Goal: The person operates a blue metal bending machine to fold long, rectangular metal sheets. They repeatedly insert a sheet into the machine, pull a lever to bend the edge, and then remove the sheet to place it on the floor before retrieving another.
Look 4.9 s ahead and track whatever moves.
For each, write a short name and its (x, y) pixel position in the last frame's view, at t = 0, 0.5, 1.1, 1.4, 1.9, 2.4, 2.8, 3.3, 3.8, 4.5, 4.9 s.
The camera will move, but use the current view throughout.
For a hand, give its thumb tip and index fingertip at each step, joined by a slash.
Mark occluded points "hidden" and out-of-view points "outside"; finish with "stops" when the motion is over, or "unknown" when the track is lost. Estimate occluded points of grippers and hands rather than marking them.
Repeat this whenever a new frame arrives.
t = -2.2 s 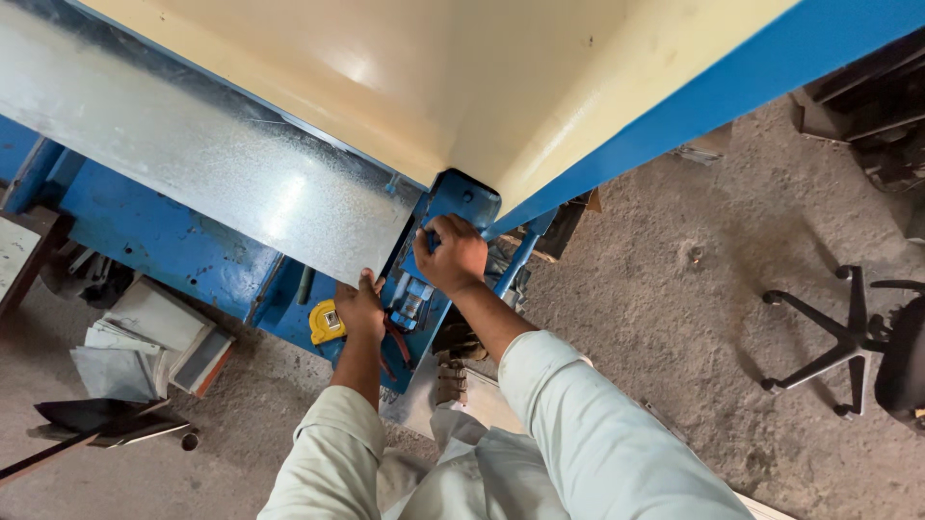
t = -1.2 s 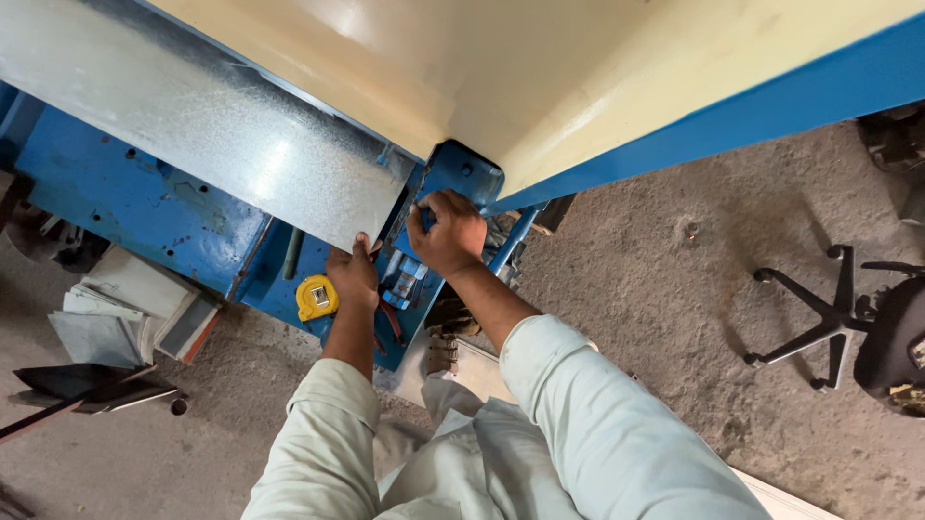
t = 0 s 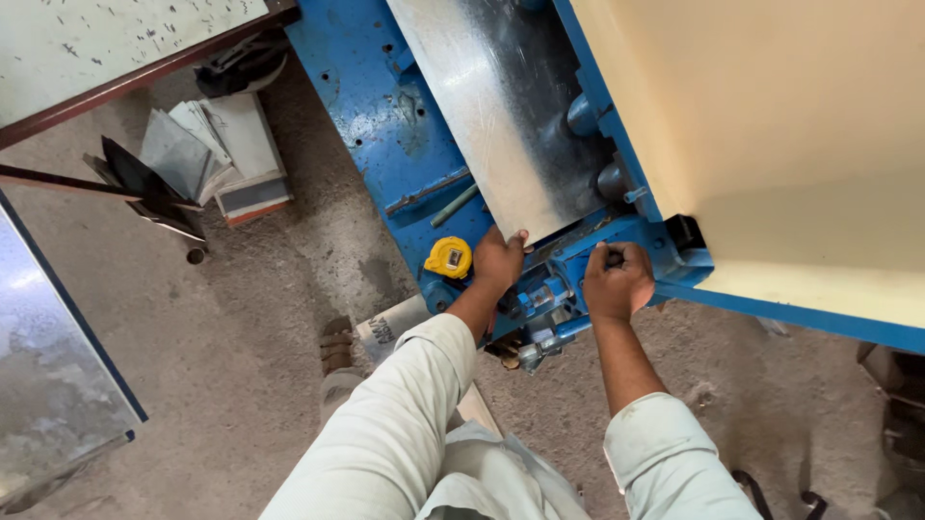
long galvanized metal sheet: (499, 108) (494, 107) (494, 104) (489, 103) (487, 97) (481, 97) (483, 96) (485, 93) (473, 85) (351, 112) (325, 190)
left hand: (522, 231)/(516, 225) (523, 230)/(517, 224) (524, 231)/(517, 227) (525, 229)/(519, 223) (525, 229)/(519, 224) (524, 229)/(517, 224) (525, 228)/(517, 223) (526, 228)/(515, 222) (521, 226)/(516, 222) (339, 320)/(349, 308) (317, 408)/(332, 399)
right hand: (602, 243)/(606, 255) (605, 242)/(607, 254) (606, 241)/(609, 253) (606, 242)/(608, 253) (606, 240)/(609, 250) (604, 240)/(608, 250) (604, 240)/(609, 250) (605, 240)/(609, 250) (605, 238)/(607, 247) (594, 228)/(587, 240) (431, 322)/(437, 321)

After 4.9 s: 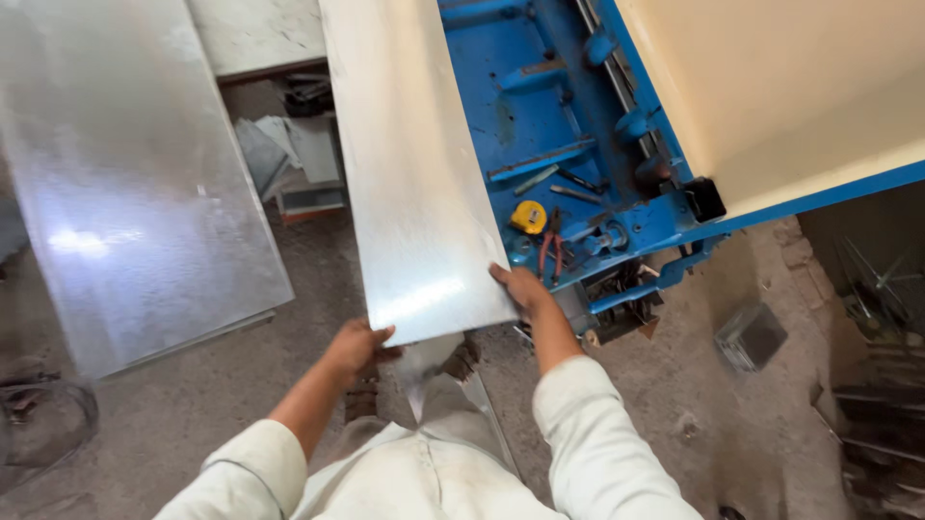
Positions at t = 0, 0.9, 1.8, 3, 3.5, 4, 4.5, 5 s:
long galvanized metal sheet: (409, 159) (411, 396) outside outside outside (442, 306) stops
left hand: (391, 323)/(398, 324) outside outside outside outside outside outside outside
right hand: (490, 268)/(487, 277) outside outside outside outside outside outside outside

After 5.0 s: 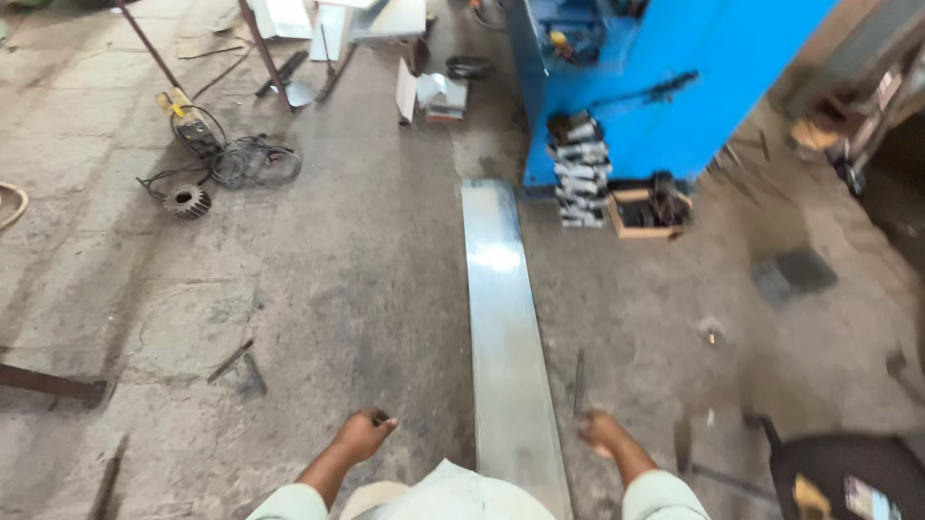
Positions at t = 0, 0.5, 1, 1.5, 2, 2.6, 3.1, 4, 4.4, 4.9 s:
left hand: (398, 419)/(388, 416) (372, 311)/(366, 325) (331, 159)/(324, 162) (315, 59)/(308, 67) outside (305, 6)/(283, 13) (363, 20)/(356, 30) (498, 31)/(490, 39) (508, 29)/(504, 37) (519, 31)/(514, 39)
right hand: (567, 428)/(570, 404) (520, 321)/(520, 314) (506, 251)/(513, 258) (458, 62)/(458, 67) outside/(422, 5) (439, 16)/(441, 28) outside/(455, 6) (529, 12)/(541, 2) (530, 23)/(542, 19) outside/(537, 5)

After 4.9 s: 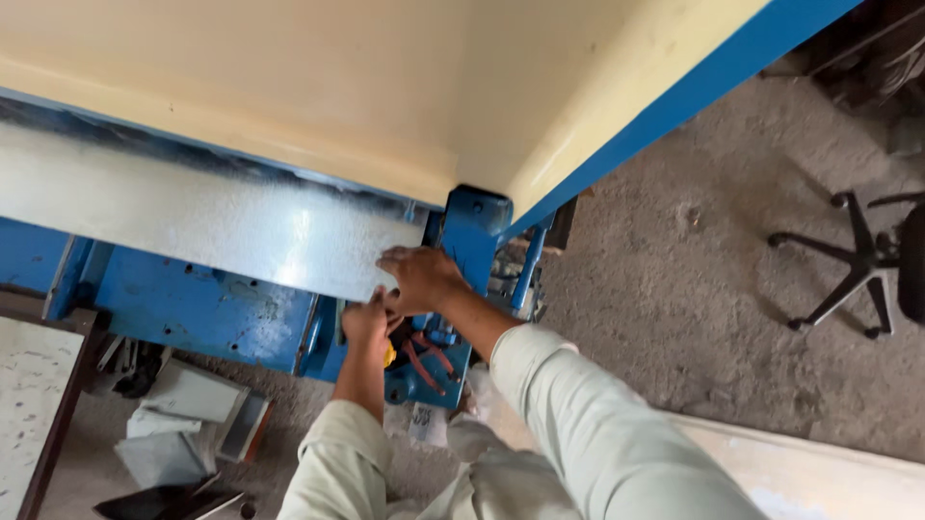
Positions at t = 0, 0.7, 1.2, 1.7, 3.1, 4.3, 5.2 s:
long galvanized metal sheet: (210, 209) (204, 216) (171, 220) (161, 210) (231, 214) (209, 218) (242, 220)
right hand: (389, 298)/(383, 261) (383, 308)/(388, 271) (422, 263)/(424, 257) (447, 237)/(460, 248) (446, 240)/(459, 246) (457, 230)/(467, 240) (455, 231)/(466, 237)

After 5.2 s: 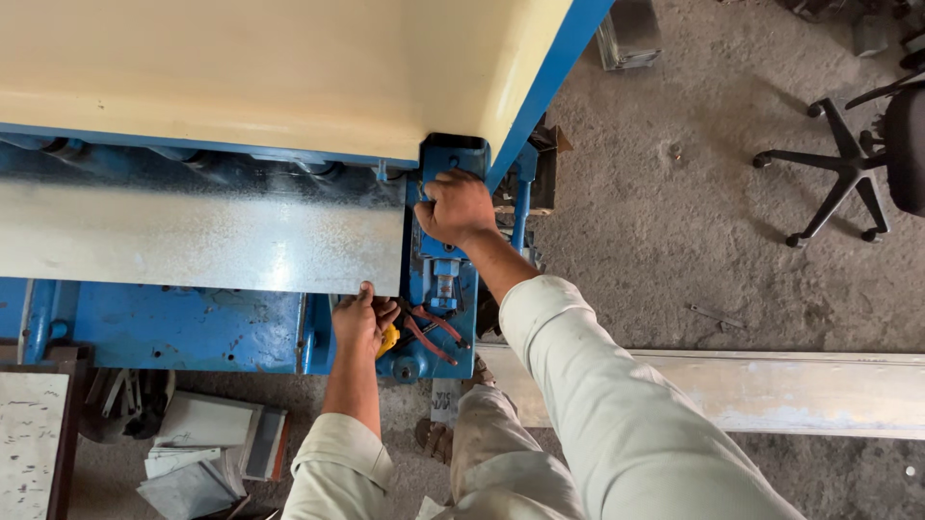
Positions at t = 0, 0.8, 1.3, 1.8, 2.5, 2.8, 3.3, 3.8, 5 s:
long galvanized metal sheet: (202, 231) (206, 234) (177, 231) (186, 237) (257, 238) (269, 235) (262, 237) (187, 240) (164, 238)
left hand: (365, 282)/(375, 289) (365, 283)/(374, 287) (404, 280)/(403, 288) (405, 285)/(400, 289) (409, 269)/(406, 291) (406, 271)/(405, 291) (407, 269)/(405, 289) (409, 276)/(410, 290) (409, 276)/(405, 289)

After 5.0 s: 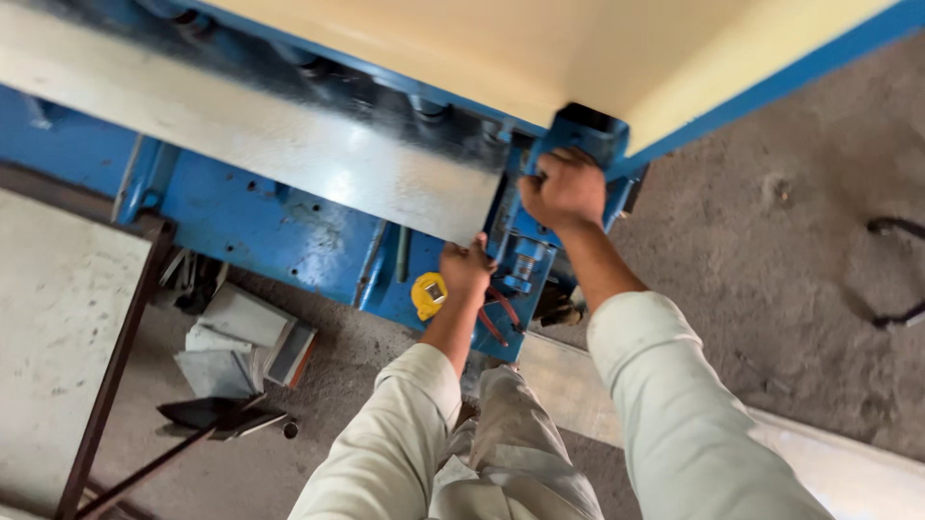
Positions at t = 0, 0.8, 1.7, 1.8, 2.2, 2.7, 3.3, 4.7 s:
long galvanized metal sheet: (260, 127) (321, 154) (289, 170) (290, 168) (275, 192) (258, 332) (273, 395) outside
left hand: (481, 234)/(473, 246) (485, 238)/(476, 258) (486, 251)/(483, 259) (479, 249)/(479, 255) (459, 278)/(462, 283) (438, 434)/(446, 430) outside outside
right hand: (534, 174)/(543, 176) (535, 176)/(546, 184) (536, 197)/(544, 203) (536, 201)/(544, 206) (533, 201)/(542, 210) (487, 217)/(488, 224) (490, 388)/(488, 373) outside

